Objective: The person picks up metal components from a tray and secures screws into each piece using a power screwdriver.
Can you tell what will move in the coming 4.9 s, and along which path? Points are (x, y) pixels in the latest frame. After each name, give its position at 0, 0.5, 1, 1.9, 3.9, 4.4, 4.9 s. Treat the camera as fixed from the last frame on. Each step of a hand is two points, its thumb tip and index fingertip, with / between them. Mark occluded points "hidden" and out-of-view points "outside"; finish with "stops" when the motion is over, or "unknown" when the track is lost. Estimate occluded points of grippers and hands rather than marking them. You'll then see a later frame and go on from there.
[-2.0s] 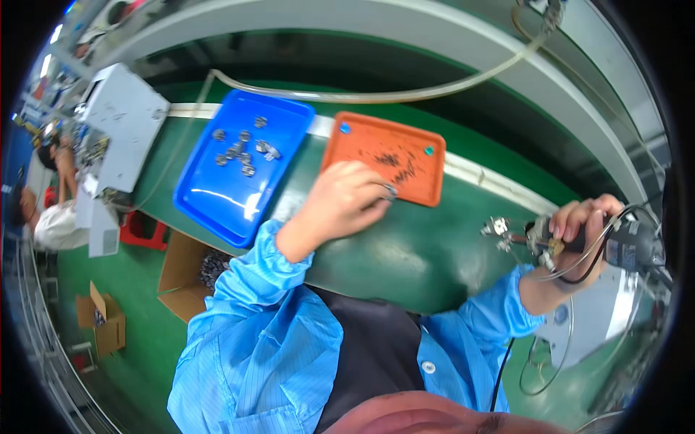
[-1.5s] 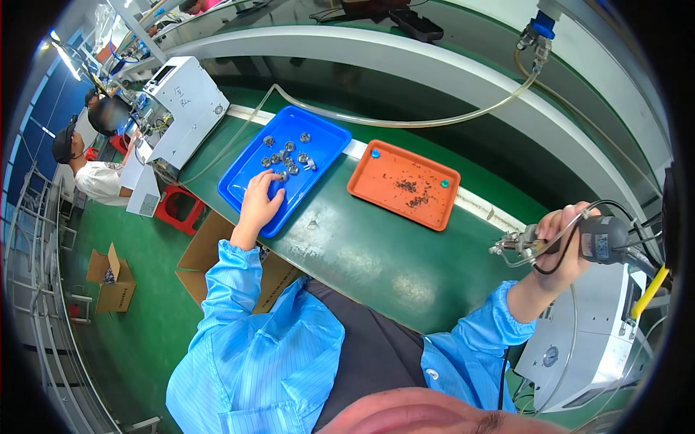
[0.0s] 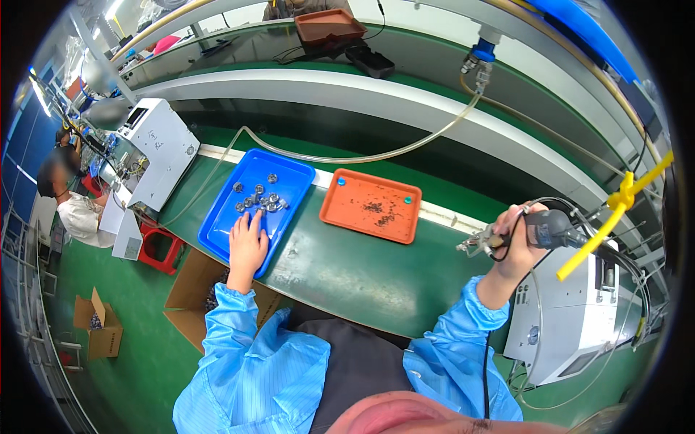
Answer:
power screwdriver: (521, 231) (530, 231) (537, 225) (533, 230) (546, 247) (542, 245) (540, 246)
right hand: (514, 210)/(529, 206) (520, 215)/(530, 215) (528, 205)/(531, 198) (527, 207)/(533, 203) (540, 227)/(549, 224) (539, 228)/(553, 220) (536, 227)/(543, 224)

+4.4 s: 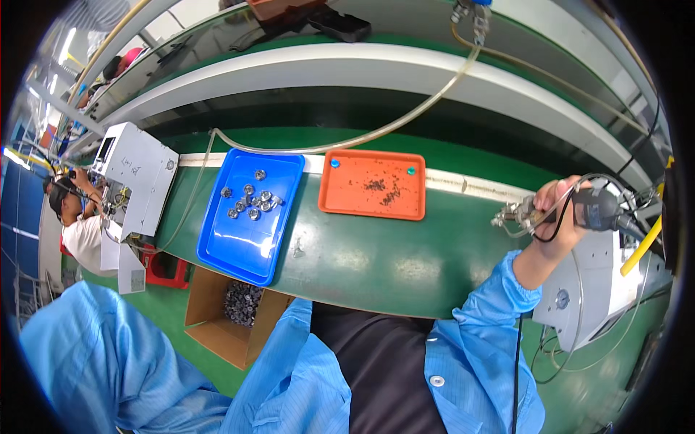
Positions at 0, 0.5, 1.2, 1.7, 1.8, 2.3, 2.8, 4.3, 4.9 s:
power screwdriver: (565, 209) (564, 212) (548, 205) (510, 244) (502, 249) (487, 246) (479, 242) (480, 247) (464, 239)
small metal component: hidden hidden (342, 128) (403, 250) (407, 250) (409, 248) stops
right hand: (559, 190)/(573, 180) (558, 191)/(565, 186) (562, 198)/(557, 184) (533, 260)/(530, 236) (520, 262)/(516, 243) (488, 259)/(490, 241) (483, 256)/(487, 239) (502, 260)/(499, 239) (473, 248)/(474, 232)

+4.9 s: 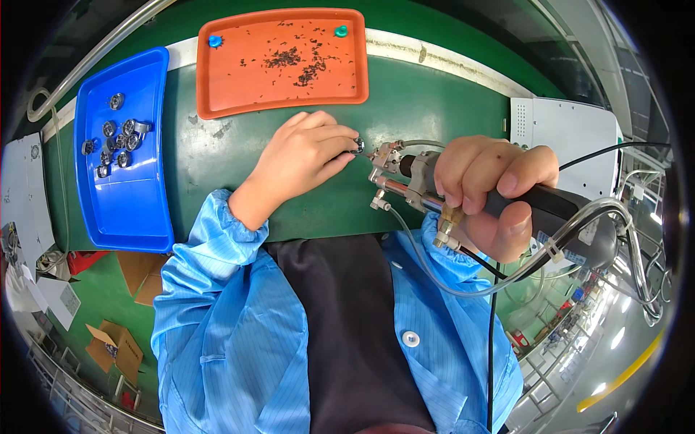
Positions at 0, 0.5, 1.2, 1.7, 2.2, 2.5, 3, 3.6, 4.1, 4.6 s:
power screwdriver: (494, 195) (489, 196) (479, 195) (466, 202) (555, 237) (546, 223) (550, 236) (529, 231) (518, 222) (514, 216)
small metal component: (357, 145) (358, 144) (357, 144) (361, 145) (160, 103) hidden hidden hidden hidden hidden
small metal component: hidden hidden hidden hidden outside outside outside (370, 156) stops
left hand: (347, 156)/(349, 146) (349, 156)/(349, 146) (348, 156)/(350, 147) (353, 157)/(350, 151) (170, 117)/(167, 112) (139, 88)/(133, 86) outside (368, 167)/(370, 160) (368, 167)/(370, 159) unknown
right hand: (518, 228)/(509, 180) (515, 244)/(506, 191) (497, 236)/(494, 183) (450, 229)/(463, 195) (581, 252)/(572, 229) (559, 231)/(555, 210) (567, 257)/(566, 229) (541, 255)/(541, 218) (530, 243)/(527, 208) (527, 242)/(523, 206)

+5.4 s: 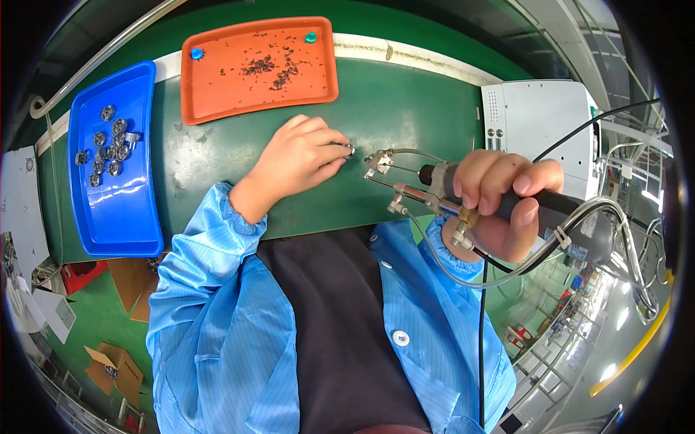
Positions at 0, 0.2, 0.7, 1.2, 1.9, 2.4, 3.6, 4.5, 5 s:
power screwdriver: (505, 195) (500, 194) (477, 183) (471, 184) (456, 175) (530, 199) (505, 204) (484, 184) (502, 192)
small metal component: (349, 150) (354, 152) (351, 151) (351, 152) (346, 150) (105, 115) (100, 109) stops
left hand: (340, 161)/(343, 154) (343, 160)/(347, 153) (340, 162)/(345, 153) (341, 162)/(345, 154) (337, 162)/(340, 153) (123, 119)/(119, 114) (347, 168)/(348, 157) stops
right hand: (528, 213)/(526, 185) (532, 204)/(521, 176) (500, 199)/(494, 164) (487, 200)/(482, 164) (429, 182)/(438, 166) (562, 222)/(555, 194) (522, 231)/(517, 189) (506, 207)/(498, 169) (522, 200)/(516, 170)

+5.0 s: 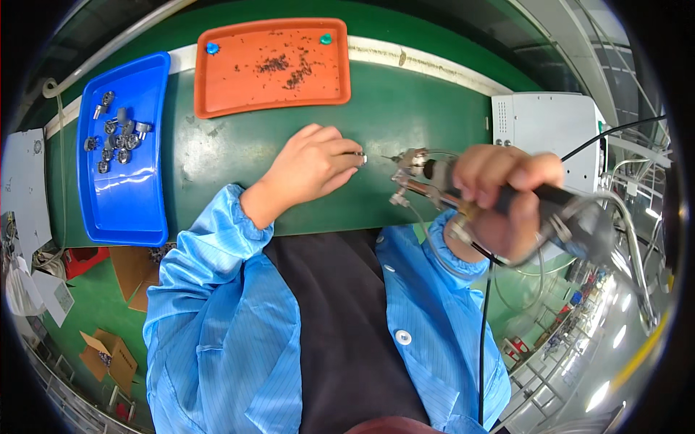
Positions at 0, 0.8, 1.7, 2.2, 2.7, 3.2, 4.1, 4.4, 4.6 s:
power screwdriver: (505, 193) (487, 196) (473, 188) (473, 190) (470, 192) (455, 193) (540, 225) (542, 207) (554, 181)
small metal component: (361, 157) (362, 155) (360, 153) (361, 154) (362, 154) (362, 155) (359, 155) (300, 151) (122, 151)
left hand: (350, 166)/(356, 159) (348, 165)/(357, 157) (347, 164)/(356, 156) (347, 165)/(358, 157) (347, 165)/(358, 156) (348, 163)/(357, 155) (346, 165)/(355, 159) (288, 171)/(294, 162) (138, 150)/(131, 143)
right hand: (525, 201)/(520, 172) (509, 217)/(501, 179) (492, 218)/(486, 177) (487, 226)/(485, 184) (484, 230)/(484, 188) (455, 217)/(463, 188) (564, 261)/(570, 225) (572, 241)/(575, 206) (586, 208)/(585, 175)

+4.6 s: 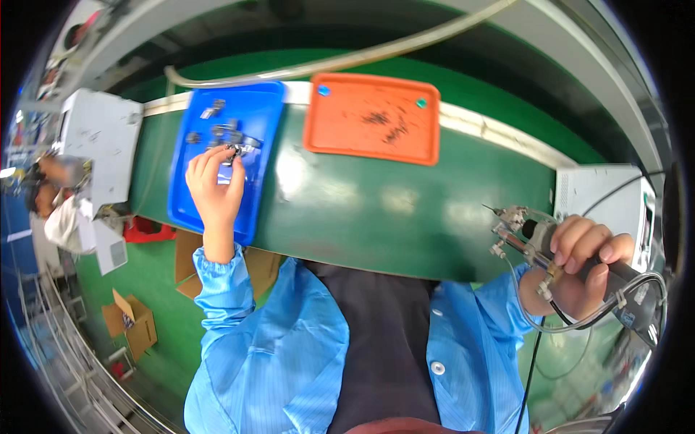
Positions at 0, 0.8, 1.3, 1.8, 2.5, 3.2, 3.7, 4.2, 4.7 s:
power screwdriver: (584, 260) (604, 246) (612, 234) (604, 249) (608, 256) (614, 243) (605, 227) (567, 272) (548, 255)
small metal component: hidden hidden hidden hidden hidden hidden hidden (422, 211) (439, 216)
right hand: (604, 285)/(610, 257) (620, 246)/(621, 221) (625, 227)/(626, 213) (618, 240)/(619, 222) (622, 245)/(622, 227) (620, 226)/(620, 195) (613, 206)/(612, 183) (588, 269)/(591, 240) (570, 263)/(566, 236)

